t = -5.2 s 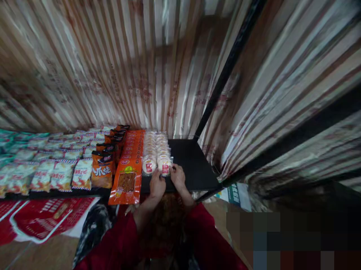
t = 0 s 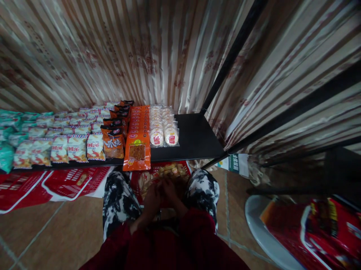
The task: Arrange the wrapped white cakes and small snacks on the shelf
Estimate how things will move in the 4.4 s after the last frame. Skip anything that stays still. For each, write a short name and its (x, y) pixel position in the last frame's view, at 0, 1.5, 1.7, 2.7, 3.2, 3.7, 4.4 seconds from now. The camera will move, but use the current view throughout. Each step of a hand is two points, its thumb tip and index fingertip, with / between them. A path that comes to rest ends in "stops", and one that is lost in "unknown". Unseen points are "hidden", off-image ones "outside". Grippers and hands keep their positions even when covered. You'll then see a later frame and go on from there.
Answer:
wrapped round white cake with red label: hidden (161, 176) (162, 172) (162, 152) (159, 145) (158, 143) (158, 141)
left hand: (156, 192)/(158, 184) (153, 174)/(158, 171) (152, 171)/(154, 163) (157, 165)/(159, 156) (158, 160)/(159, 151) stops
right hand: (162, 180)/(160, 181) (167, 178)/(164, 175) (167, 173)/(164, 171) (166, 152)/(166, 153) (164, 146)/(163, 147) (163, 146)/(163, 145) (163, 149)/(162, 146)

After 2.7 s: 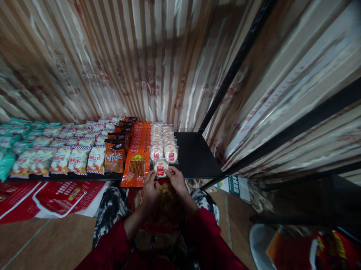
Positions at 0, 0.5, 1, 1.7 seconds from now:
wrapped round white cake with red label: (161, 169) (158, 162) (157, 159) (158, 157)
right hand: (165, 170)/(165, 170) (163, 163)/(162, 164) (162, 162)/(162, 161) (162, 165)/(161, 163)

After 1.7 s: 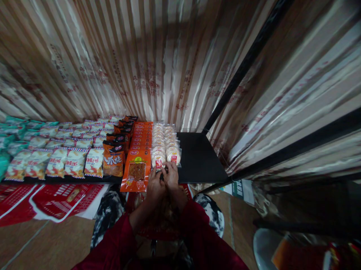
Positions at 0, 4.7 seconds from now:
right hand: (163, 168)/(162, 166) (160, 212)/(156, 207)

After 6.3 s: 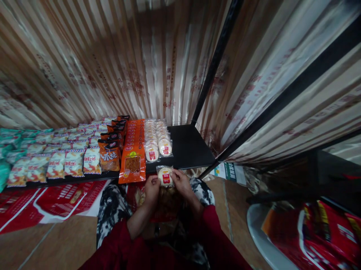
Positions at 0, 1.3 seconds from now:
wrapped round white cake with red label: (165, 177) (167, 154)
left hand: (160, 179)/(159, 178) (163, 164)/(164, 158)
right hand: (171, 173)/(169, 171) (173, 151)/(172, 151)

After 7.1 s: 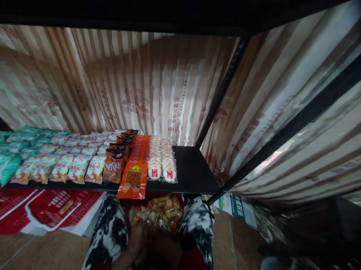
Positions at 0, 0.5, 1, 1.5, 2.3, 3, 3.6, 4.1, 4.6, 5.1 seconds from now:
left hand: (144, 228)/(149, 231) (148, 204)/(155, 206) (148, 193)/(155, 190) (162, 189)/(163, 176) (169, 170)/(167, 161) (172, 173)/(175, 162) stops

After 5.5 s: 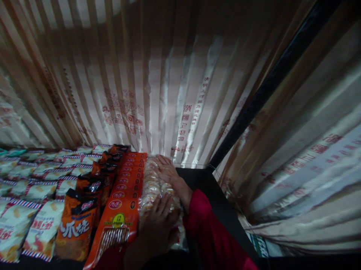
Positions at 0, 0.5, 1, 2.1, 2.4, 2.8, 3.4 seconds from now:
left hand: (178, 235)/(181, 211) (176, 232)/(181, 212) (176, 230)/(181, 212) (173, 228)/(181, 213) (173, 227)/(181, 213) (177, 232)/(181, 213) (173, 228)/(181, 209)
right hand: (154, 167)/(153, 159) (155, 171)/(155, 162) (155, 171)/(155, 162) (167, 165)/(165, 163) (172, 163)/(168, 165) (178, 169)/(173, 169) (177, 174)/(174, 172)

